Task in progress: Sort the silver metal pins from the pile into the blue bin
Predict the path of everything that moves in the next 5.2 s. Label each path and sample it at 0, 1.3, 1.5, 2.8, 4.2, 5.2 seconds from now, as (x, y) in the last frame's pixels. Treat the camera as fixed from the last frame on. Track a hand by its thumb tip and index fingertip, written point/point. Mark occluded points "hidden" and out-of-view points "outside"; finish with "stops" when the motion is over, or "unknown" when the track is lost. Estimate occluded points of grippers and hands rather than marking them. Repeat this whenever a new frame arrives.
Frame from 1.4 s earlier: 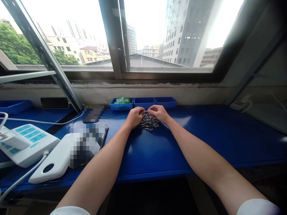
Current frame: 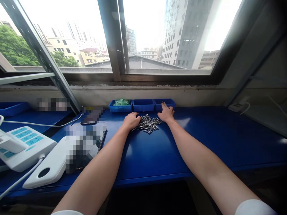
silver metal pin: hidden hidden (145, 114) (150, 106) hidden hidden
left hand: (139, 116)/(139, 114) (144, 115)/(144, 111) (146, 115)/(146, 116) (141, 111)/(141, 112) (137, 113)/(138, 110) (141, 113)/(142, 112)
right hand: (159, 113)/(162, 103) (150, 112)/(151, 114) (145, 114)/(147, 115) (153, 110)/(152, 107) (159, 113)/(164, 103) (158, 113)/(164, 104)

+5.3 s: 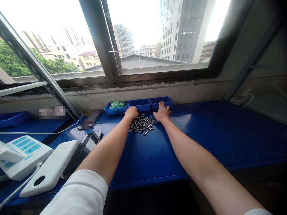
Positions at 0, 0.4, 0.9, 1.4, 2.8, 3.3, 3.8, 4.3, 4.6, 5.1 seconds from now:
left hand: (137, 114)/(137, 113) (135, 114)/(136, 115) (139, 116)/(139, 114) (141, 116)/(142, 112) (142, 118)/(140, 117) (142, 118)/(143, 118) (141, 119)/(143, 118) (141, 118)/(142, 117) (142, 116)/(142, 116) (140, 114)/(141, 114)
right hand: (155, 112)/(160, 102) (155, 112)/(160, 102) (143, 116)/(141, 113) (143, 117)/(141, 116) (144, 117)/(146, 114) (143, 118)/(143, 119) (143, 118)/(142, 118) (143, 117)/(142, 118) (145, 111)/(145, 112) (140, 114)/(143, 114)

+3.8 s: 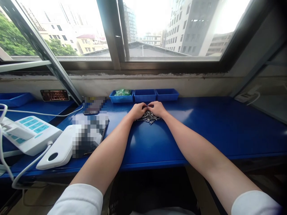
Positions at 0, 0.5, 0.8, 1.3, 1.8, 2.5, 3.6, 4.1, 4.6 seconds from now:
silver metal pin: (148, 106) (147, 106) (148, 104) (147, 103) (154, 94) hidden hidden hidden hidden
silver metal pin: hidden hidden hidden hidden hidden hidden (146, 107) (148, 102) (145, 101)
left hand: (147, 108)/(148, 108) (146, 108)/(147, 107) (147, 106)/(148, 106) (147, 103)/(147, 104) (143, 102)/(142, 100) (141, 105)/(141, 104) (146, 108)/(146, 109) (148, 104)/(148, 104) (143, 101)/(144, 104)
right hand: (148, 108)/(147, 108) (148, 106)/(147, 107) (151, 101)/(151, 102) (147, 103)/(149, 104) (156, 98)/(155, 96) (160, 102)/(163, 93) (147, 107)/(146, 108) (149, 99)/(148, 101) (147, 101)/(148, 102)

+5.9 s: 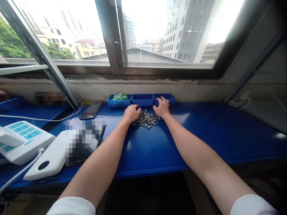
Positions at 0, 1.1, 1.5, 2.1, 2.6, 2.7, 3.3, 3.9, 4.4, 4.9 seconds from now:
silver metal pin: hidden hidden (146, 107) (151, 99) hidden hidden hidden hidden hidden hidden
left hand: (141, 108)/(140, 107) (143, 110)/(143, 108) (143, 108)/(144, 107) (142, 108)/(141, 105) (144, 113)/(143, 113) (144, 113)/(144, 112) (143, 112)/(146, 112) (143, 113)/(146, 111) (145, 109)/(147, 107) (141, 107)/(143, 109)
right hand: (154, 106)/(156, 100) (147, 107)/(147, 109) (149, 104)/(149, 111) (152, 103)/(152, 99) (156, 104)/(162, 98) (156, 104)/(162, 98) (151, 108)/(153, 103) (145, 113)/(145, 113) (145, 106)/(145, 108) (145, 107)/(146, 109)

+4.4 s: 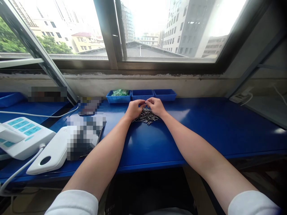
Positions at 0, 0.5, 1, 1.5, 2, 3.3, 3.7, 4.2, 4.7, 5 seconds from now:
silver metal pin: (146, 103) (144, 103) (153, 95) (161, 91) hidden hidden hidden hidden hidden hidden
left hand: (145, 105)/(147, 103) (141, 103)/(143, 105) (136, 101)/(137, 99) (147, 108)/(145, 105) (150, 109)/(145, 103) (142, 104)/(142, 102) (143, 104)/(145, 105) (144, 103)/(146, 104) (136, 102)/(138, 101) (135, 104)/(136, 104)
right hand: (145, 102)/(145, 104) (145, 103)/(146, 105) (155, 100)/(153, 97) (158, 103)/(161, 95) (157, 103)/(161, 94) (152, 104)/(151, 105) (147, 103)/(146, 102) (147, 103)/(147, 105) (155, 97)/(158, 90) (152, 96)/(157, 93)

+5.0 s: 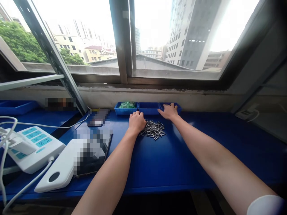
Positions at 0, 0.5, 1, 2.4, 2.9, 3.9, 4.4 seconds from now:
silver metal pin: hidden hidden hidden hidden hidden (151, 115) (165, 103)
left hand: (143, 118)/(143, 117) (149, 119)/(144, 120) (148, 119)/(145, 120) (151, 120)/(151, 121) (151, 121)/(153, 119) (148, 116)/(150, 113) (146, 117)/(145, 115)
right hand: (159, 109)/(163, 107) (159, 107)/(164, 108) (145, 110)/(150, 109) (152, 120)/(151, 120) (152, 117)/(152, 120) (156, 113)/(153, 114) (162, 111)/(166, 102)

